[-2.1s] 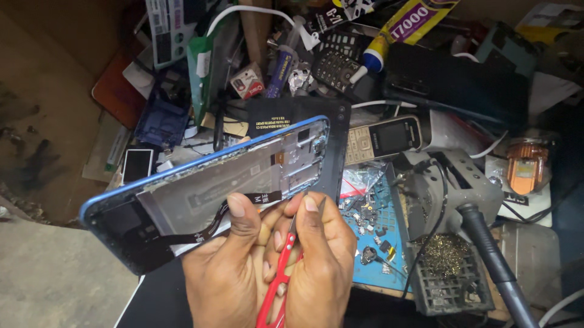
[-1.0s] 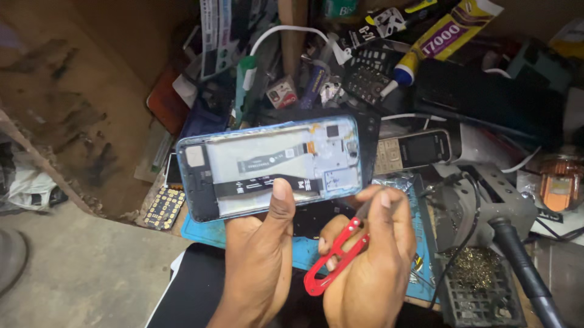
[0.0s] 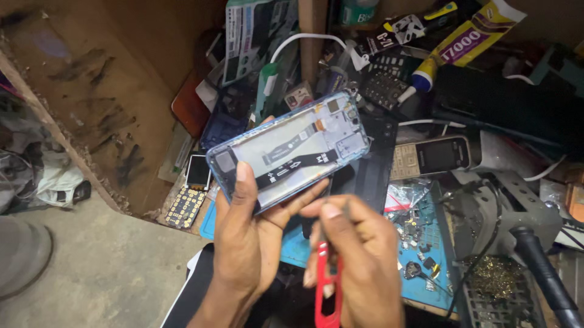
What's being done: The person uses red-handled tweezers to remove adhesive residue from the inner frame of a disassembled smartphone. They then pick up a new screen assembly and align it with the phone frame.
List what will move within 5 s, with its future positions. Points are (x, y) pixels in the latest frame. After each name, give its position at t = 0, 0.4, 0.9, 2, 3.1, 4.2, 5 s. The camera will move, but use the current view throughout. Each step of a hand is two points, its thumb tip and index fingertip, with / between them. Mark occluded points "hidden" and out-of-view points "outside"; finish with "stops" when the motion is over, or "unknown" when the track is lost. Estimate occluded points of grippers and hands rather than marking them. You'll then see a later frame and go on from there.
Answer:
blue smartphone frame: (289, 151) (297, 156) (300, 159) (310, 165) (320, 172) (315, 170) (304, 162)
red-handled snips: (328, 272) (310, 279) (308, 277) (305, 280) (322, 270) (331, 266) (342, 260)
left hand: (238, 165)/(273, 136) (244, 171)/(278, 150) (253, 176)/(297, 158) (275, 197)/(309, 192) (280, 200)/(309, 185) (278, 199)/(303, 181) (238, 180)/(283, 160)
right hand: (330, 209)/(309, 213) (310, 211)/(287, 215) (314, 213)/(292, 217) (322, 215)/(302, 229) (341, 206)/(321, 221) (349, 199)/(328, 214) (355, 202)/(327, 206)

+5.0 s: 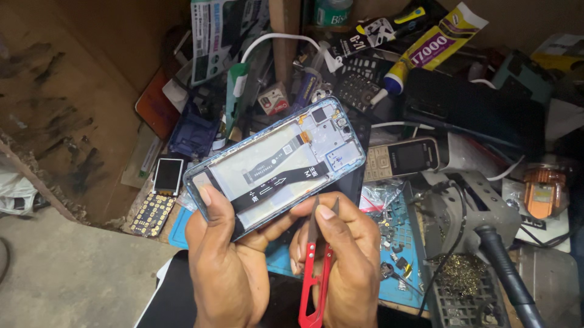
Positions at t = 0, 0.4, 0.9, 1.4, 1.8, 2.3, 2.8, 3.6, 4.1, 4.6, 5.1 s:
blue smartphone frame: (276, 168) (276, 169) (298, 182) (306, 186) (280, 170) (276, 161) (273, 162) (279, 160) (278, 168) (276, 167) (273, 162)
red-handled snips: (316, 267) (318, 269) (313, 269) (308, 272) (320, 268) (281, 296) (275, 300) (266, 296) (291, 279) (280, 295) (275, 291)
left hand: (203, 189)/(254, 165) (209, 194)/(255, 168) (263, 217)/(277, 198) (278, 222)/(279, 197) (214, 191)/(258, 166) (199, 191)/(254, 173) (198, 192)/(257, 168) (218, 192)/(265, 176) (230, 207)/(269, 187) (217, 200)/(266, 180) (223, 198)/(270, 181)
right hand: (329, 207)/(301, 212) (325, 208)/(300, 216) (331, 204)/(310, 219) (333, 202)/(312, 224) (329, 201)/(306, 218) (271, 233)/(250, 252) (260, 242)/(245, 257) (266, 233)/(252, 248) (294, 211)/(278, 227) (269, 235)/(256, 251) (272, 230)/(258, 246)

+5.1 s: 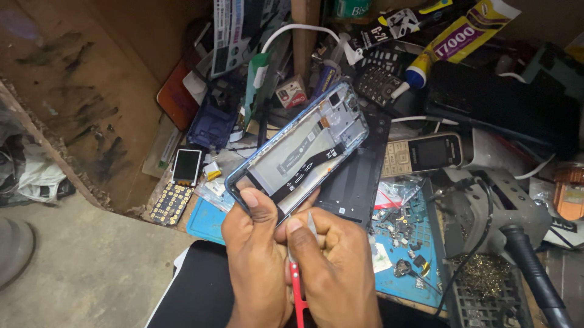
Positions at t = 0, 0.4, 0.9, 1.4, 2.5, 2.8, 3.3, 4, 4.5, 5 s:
blue smartphone frame: (297, 155) (299, 158) (314, 168) (309, 161) (310, 165) (307, 162) (308, 157) (314, 165) (325, 169) (311, 182)
red-handled snips: (297, 284) (295, 280) (319, 270) (317, 273) (335, 272) (327, 275) (316, 271) (327, 266) (337, 259) (377, 257)
left hand: (249, 190)/(293, 175) (259, 193)/(296, 185) (272, 202)/(299, 187) (261, 195)/(291, 177) (257, 191)/(293, 172) (248, 189)/(290, 170) (250, 193)/(292, 175) (256, 195)/(298, 174) (271, 198)/(307, 179) (239, 151)/(282, 161)
right hand: (294, 224)/(280, 238) (300, 216)/(287, 231) (330, 205)/(313, 221) (323, 210)/(308, 222) (335, 203)/(318, 222) (321, 211)/(307, 228) (325, 207)/(307, 223) (345, 202)/(324, 220) (363, 196)/(344, 211) (421, 187)/(386, 188)

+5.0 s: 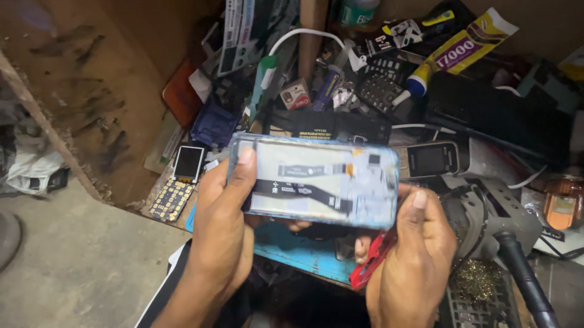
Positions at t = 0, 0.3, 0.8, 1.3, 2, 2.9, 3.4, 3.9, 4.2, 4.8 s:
blue smartphone frame: (314, 181) (329, 185) (341, 168) (348, 167) (348, 165) (347, 168) (347, 167) (356, 164) (359, 169) (346, 167)
red-handled snips: (374, 258) (353, 272) (345, 263) (344, 260) (343, 256) (345, 259) (347, 260) (348, 254) (347, 253) (334, 250)
left hand: (246, 147)/(286, 159) (239, 142)/(281, 153) (293, 179)/(298, 198) (322, 194)/(314, 197) (305, 185)/(306, 196) (292, 176)/(296, 182) (286, 176)/(293, 186) (334, 204)/(332, 205) (331, 203)/(331, 212) (321, 202)/(318, 210)
right hand: (421, 191)/(386, 191) (366, 197)/(347, 191) (383, 189)/(366, 178) (387, 192)/(371, 176) (382, 192)/(370, 179) (380, 195)/(373, 184) (383, 193)/(373, 187) (395, 194)/(386, 175) (383, 201)/(386, 193) (371, 199)/(379, 193)

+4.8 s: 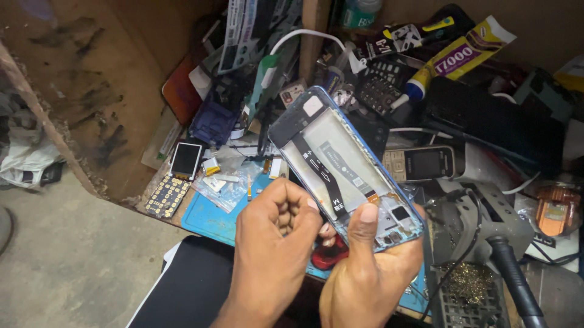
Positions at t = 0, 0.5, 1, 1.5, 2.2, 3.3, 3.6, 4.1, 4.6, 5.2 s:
blue smartphone frame: (345, 169) (350, 170) (349, 175) (330, 181) (339, 168) (369, 165) (361, 166) (350, 170) (352, 181) (326, 198)
red-handled snips: (330, 252) (335, 252) (334, 254) (330, 255) (326, 257) (344, 258) (341, 259) (347, 256) (357, 258) (351, 279)
left hand: (318, 204)/(315, 212) (322, 205)/(322, 210) (318, 205)/(320, 211) (310, 209)/(303, 218) (313, 208)/(312, 226) (312, 191)/(305, 168) (303, 179)/(305, 173) (286, 176)/(291, 184) (274, 189)/(278, 201) (240, 145)/(283, 159)
right hand: (369, 202)/(376, 196) (372, 202)/(375, 196) (363, 206)/(376, 208) (339, 213)/(356, 214) (373, 200)/(366, 184) (410, 198)/(389, 180) (402, 195)/(384, 174) (387, 199)/(383, 185) (383, 201)/(384, 197) (371, 198)/(359, 191)

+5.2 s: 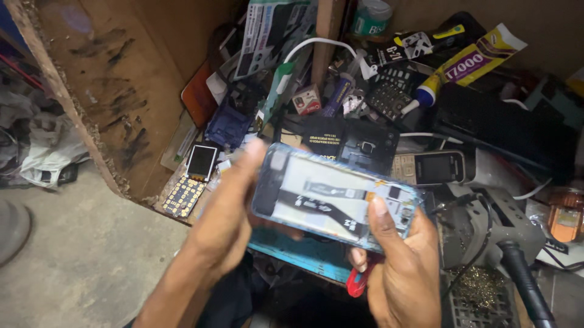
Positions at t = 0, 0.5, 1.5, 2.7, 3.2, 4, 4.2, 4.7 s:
blue smartphone frame: (336, 198) (299, 157) (302, 159) (300, 157) (298, 154) (300, 156) (300, 155) (306, 156)
red-handled snips: (360, 276) (350, 259) (291, 282) (291, 282) (290, 279) stops
left hand: (255, 146)/(295, 160) (235, 150)/(276, 149) (232, 160)/(274, 155) (233, 162)/(271, 156) stops
right hand: (379, 198)/(367, 191) (355, 204)/(335, 199) (285, 226)/(263, 228) (287, 223)/(266, 226) (286, 220)/(265, 225) (286, 221)/(265, 226) (285, 221)/(264, 224) (287, 222)/(267, 229)

